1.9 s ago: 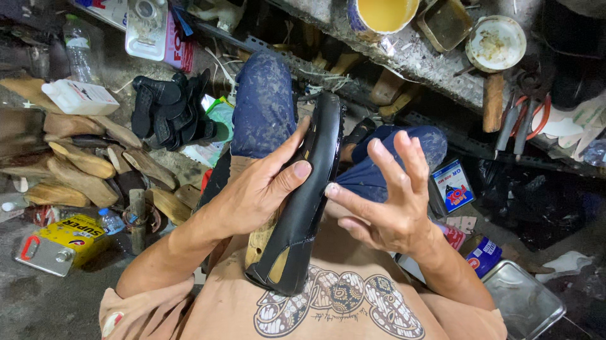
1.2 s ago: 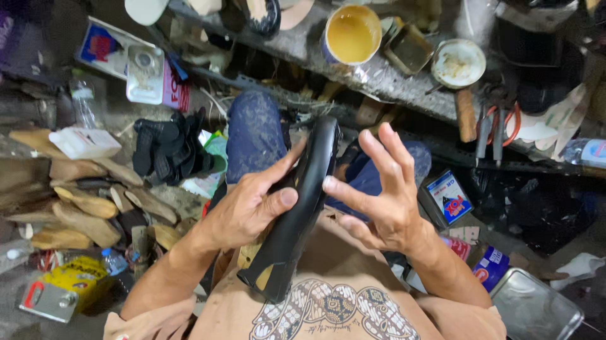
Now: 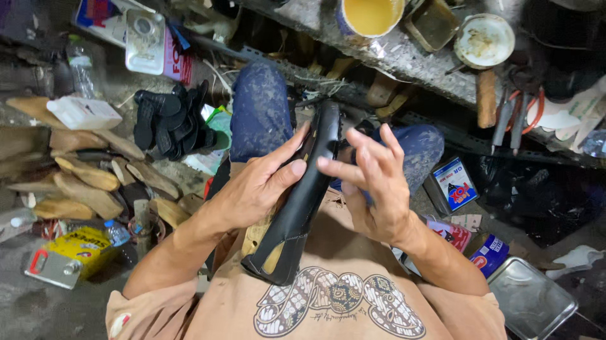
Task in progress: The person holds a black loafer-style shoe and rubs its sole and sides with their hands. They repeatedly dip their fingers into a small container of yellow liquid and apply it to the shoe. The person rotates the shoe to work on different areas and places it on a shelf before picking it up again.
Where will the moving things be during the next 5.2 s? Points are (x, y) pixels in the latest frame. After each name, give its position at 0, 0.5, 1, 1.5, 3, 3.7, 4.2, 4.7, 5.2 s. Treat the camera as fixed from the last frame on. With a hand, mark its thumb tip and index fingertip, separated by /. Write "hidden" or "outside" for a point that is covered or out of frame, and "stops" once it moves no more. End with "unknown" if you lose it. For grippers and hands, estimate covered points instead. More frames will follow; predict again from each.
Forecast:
black loafer on wooden last: (298, 196) (289, 185) (277, 151) (261, 155) (301, 201) (291, 200) (289, 211) (297, 227) (295, 226)
left hand: (301, 169)/(307, 130) (275, 149)/(286, 117) (247, 132)/(272, 113) (234, 141)/(242, 109) (296, 193)/(294, 142) (283, 186)/(284, 142) (278, 182)/(282, 150) (288, 191)/(309, 184) (285, 189)/(308, 188)
right hand: (351, 185)/(364, 156) (325, 201)/(363, 152) (368, 115)/(413, 60) (353, 46)/(375, 4) (349, 276)/(323, 248) (343, 296)/(320, 274) (332, 292)/(313, 279) (334, 292)/(310, 261) (331, 294)/(308, 276)

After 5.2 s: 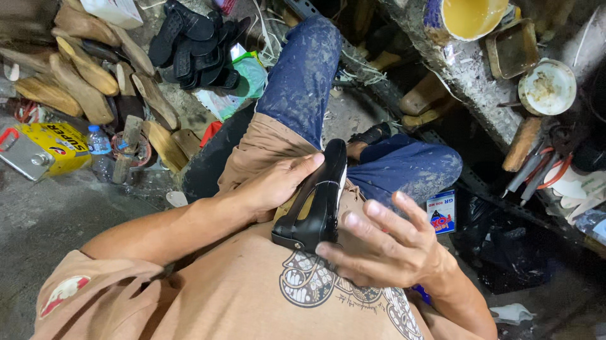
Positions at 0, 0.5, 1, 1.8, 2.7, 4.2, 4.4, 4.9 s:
black loafer on wooden last: (313, 198) (313, 197) (313, 194) (318, 177) (321, 170) (333, 108) (330, 90) (341, 91)
left hand: (321, 159)/(336, 166) (320, 158)/(334, 154) (319, 154)/(325, 141) (321, 150)/(324, 112) (321, 152)/(326, 108) (313, 86)/(344, 102) (307, 66)/(329, 72) (319, 94)/(324, 58)
right hand: (338, 275)/(323, 250) (345, 284)/(324, 249) (355, 294)/(328, 251) (364, 279)/(336, 234) (369, 243)/(342, 207) (447, 56)/(481, 25) (428, 44)/(470, 5) (473, 116)/(496, 83)

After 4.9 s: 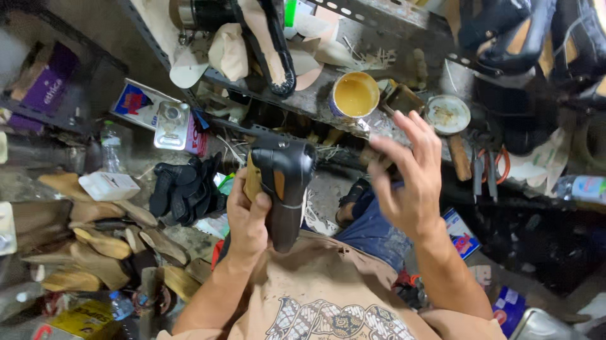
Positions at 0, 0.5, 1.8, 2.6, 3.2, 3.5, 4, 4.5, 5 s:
black loafer on wooden last: (283, 189) (302, 215) (267, 187) (296, 199) stops
left hand: (267, 199)/(264, 173) (278, 233)/(274, 197) (245, 169)/(257, 164) (285, 177)/(295, 176) (285, 187)/(293, 190) (282, 185)/(289, 184) (280, 187)/(286, 183) (280, 194)/(285, 184) (277, 206)/(280, 184)
right hand: (370, 170)/(368, 148) (358, 249)/(352, 226) (339, 125)/(350, 93) (320, 211)/(317, 181) (329, 228)/(320, 196) (344, 229)/(327, 199) (330, 222)/(318, 193) (349, 203)/(335, 170) (353, 222)/(338, 186)

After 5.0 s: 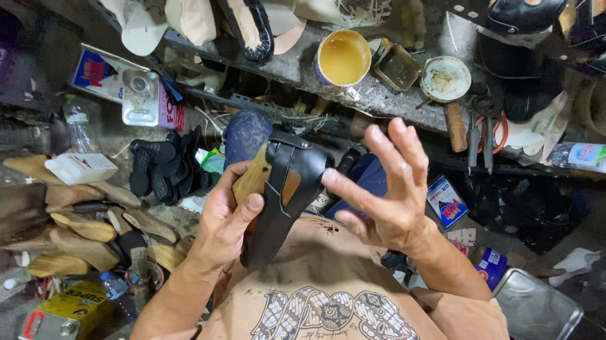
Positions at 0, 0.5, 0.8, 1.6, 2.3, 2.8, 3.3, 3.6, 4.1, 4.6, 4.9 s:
black loafer on wooden last: (283, 194) (285, 198) (277, 196) (274, 199) (267, 171) (274, 176) (275, 181) (280, 190) (279, 199) (275, 210) (271, 222)
left hand: (258, 202)/(262, 172) (256, 212)/(262, 175) (260, 191)/(262, 171) (261, 187)/(265, 173) (236, 154)/(251, 150) (249, 170)/(258, 157) (246, 194)/(245, 162) (251, 212)/(251, 174) (250, 221)/(250, 181) (245, 229)/(250, 192) (240, 234)/(245, 199)
right hand: (344, 223)/(327, 179) (352, 231)/(327, 191) (365, 171)/(376, 133) (338, 189)/(340, 165) (319, 224)/(326, 176) (325, 181)/(332, 136) (320, 224)/(315, 202) (327, 224)/(314, 204) (334, 251)/(315, 218) (338, 242)/(313, 207) (361, 204)/(356, 177)

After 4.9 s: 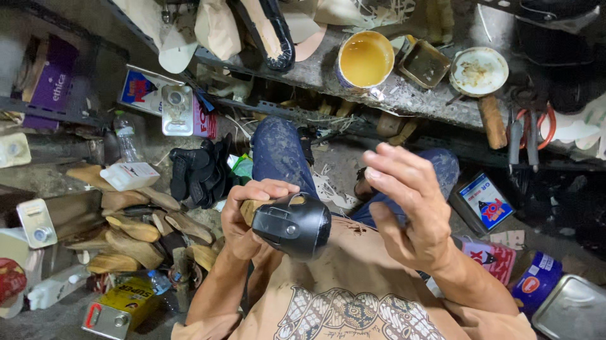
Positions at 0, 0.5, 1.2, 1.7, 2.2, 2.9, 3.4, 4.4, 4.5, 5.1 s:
black loafer on wooden last: (291, 225) (292, 221) (285, 221) (285, 225) (286, 225) (288, 214) (255, 175) (309, 205) (313, 209) (321, 221)
left hand: (261, 236)/(266, 203) (263, 234)/(265, 201) (258, 234)/(258, 202) (257, 235)/(258, 205) (258, 236)/(261, 206) (260, 226)/(267, 195) (231, 184)/(246, 149) (289, 215)/(298, 179) (292, 223)/(300, 189) (304, 241)/(309, 203)
right hand: (378, 207)/(373, 180) (377, 209)/(373, 182) (337, 273)/(317, 245) (339, 277)/(317, 246) (348, 264)/(321, 239) (366, 218)/(378, 173) (367, 110)/(377, 69) (336, 246)/(324, 201) (340, 251)/(328, 206) (362, 266)/(344, 235)

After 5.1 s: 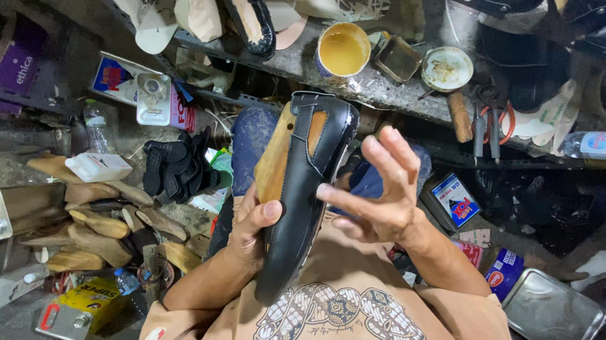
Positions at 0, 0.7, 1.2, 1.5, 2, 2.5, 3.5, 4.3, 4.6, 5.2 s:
black loafer on wooden last: (300, 191) (294, 184) (292, 180) (288, 176) (287, 168) (279, 163) (276, 164) (277, 170) (278, 169) (281, 162)
left hand: (283, 209)/(289, 174) (268, 204)/(284, 168) (265, 200)/(282, 163) (264, 195)/(279, 164) (265, 184)/(278, 156) (261, 165)/(275, 140) (264, 150)/(266, 137) (272, 146)/(277, 150) (267, 145)/(285, 154) (266, 138)/(278, 142)
right hand: (339, 231)/(322, 201) (340, 228)/(322, 199) (332, 231)/(314, 200) (309, 259)/(300, 224) (308, 268)/(294, 233) (307, 266)/(292, 237) (307, 266)/(294, 249) (324, 256)/(311, 233) (347, 97)/(356, 57) (348, 115)/(351, 107)

